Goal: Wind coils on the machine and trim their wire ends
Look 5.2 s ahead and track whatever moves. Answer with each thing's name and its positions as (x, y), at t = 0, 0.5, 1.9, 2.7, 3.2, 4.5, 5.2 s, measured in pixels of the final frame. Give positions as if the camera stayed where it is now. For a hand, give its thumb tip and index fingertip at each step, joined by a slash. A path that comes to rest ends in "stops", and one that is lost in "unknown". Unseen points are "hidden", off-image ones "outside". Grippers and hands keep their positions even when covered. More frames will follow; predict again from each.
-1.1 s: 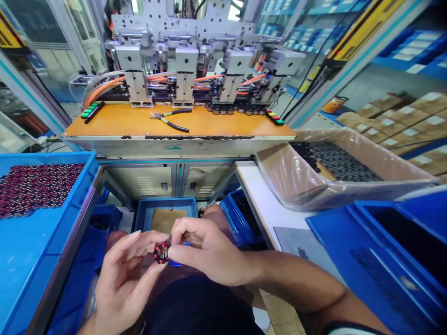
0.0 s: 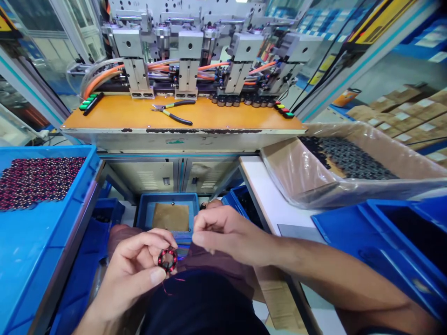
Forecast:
ring stator wound with red wire: (168, 261) (173, 268) (165, 278) (167, 275) (173, 255) (174, 244) (163, 259)
left hand: (164, 273)/(169, 250) (169, 284)/(173, 254) (163, 301)/(170, 267) (161, 297)/(175, 262) (176, 276)/(179, 239) (174, 264)/(169, 246) (166, 292)/(153, 268)
right hand: (185, 238)/(199, 246) (169, 245)/(179, 253) (187, 284)/(194, 294) (181, 284)/(179, 275) (185, 252)/(182, 259) (190, 244)/(186, 251) (182, 256)/(173, 263)

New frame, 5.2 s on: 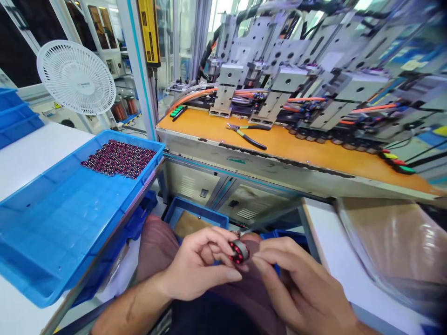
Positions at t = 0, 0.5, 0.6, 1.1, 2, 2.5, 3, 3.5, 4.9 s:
ring stator wound with red wire: (239, 252) (235, 247) (232, 240) (241, 245) (236, 238) (253, 237) (242, 235) (236, 233) (218, 223)
wire cutters with black and yellow-green handles: (244, 133) (244, 133) (244, 133) (244, 133) (244, 133) (244, 133) (244, 133) (244, 133) (246, 123)
left hand: (240, 281)/(226, 255) (234, 258)/(232, 247) (232, 259)/(224, 247) (232, 240)/(243, 246) (230, 251)/(232, 239) (209, 214)/(213, 209) (234, 244)/(244, 228) (233, 243)/(241, 232) (212, 233)/(223, 228)
right hand: (260, 259)/(253, 260) (255, 254)/(250, 257) (255, 247)/(252, 254) (259, 246)/(260, 255) (243, 249)/(250, 259) (245, 244)/(252, 231) (249, 254)/(249, 237) (269, 239)/(267, 246) (249, 131)/(254, 116)

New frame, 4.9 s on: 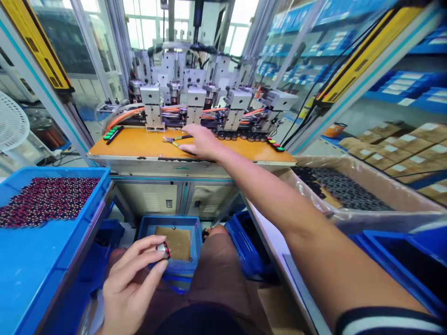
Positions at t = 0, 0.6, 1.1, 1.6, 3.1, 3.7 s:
ring stator wound with red wire: (163, 250) (154, 245) (163, 245) (162, 246) (163, 255) (157, 258)
wire cutters with black and yellow-green handles: (178, 141) (203, 187) (199, 275) (193, 274) (192, 279) (191, 265)
left hand: (160, 263)/(165, 256) (152, 258)/(155, 250) (161, 257)/(164, 249) (161, 258)/(164, 250) (161, 271)/(145, 255) (157, 269)/(150, 257)
right hand: (180, 149)/(181, 135) (210, 203)/(198, 187) (213, 316)/(192, 261) (204, 315)/(178, 267) (211, 327)/(177, 279) (201, 300)/(182, 283)

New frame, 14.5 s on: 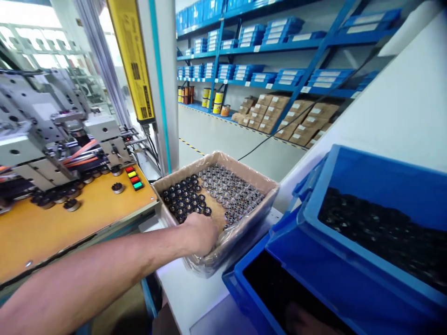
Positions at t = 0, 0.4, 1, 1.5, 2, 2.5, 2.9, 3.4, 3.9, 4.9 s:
left hand: (211, 247)/(211, 241) (213, 240)/(210, 230) outside outside outside outside outside outside outside outside

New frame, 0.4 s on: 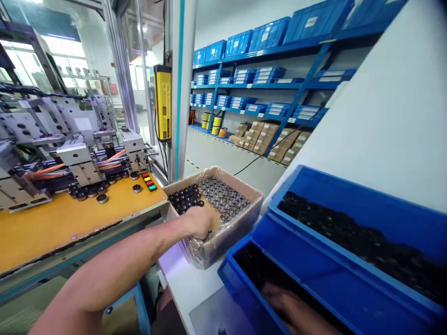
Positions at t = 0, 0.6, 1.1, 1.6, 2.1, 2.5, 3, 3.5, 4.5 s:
unwound steel stator core with black insulator: hidden (183, 293) outside outside outside outside outside outside outside
left hand: (212, 233)/(209, 226) (185, 312)/(183, 284) outside/(207, 329) outside/(216, 333) outside/(215, 334) outside outside outside/(208, 334) outside/(199, 320)
right hand: (265, 317)/(265, 327) (256, 290)/(260, 299) outside outside outside outside outside outside outside

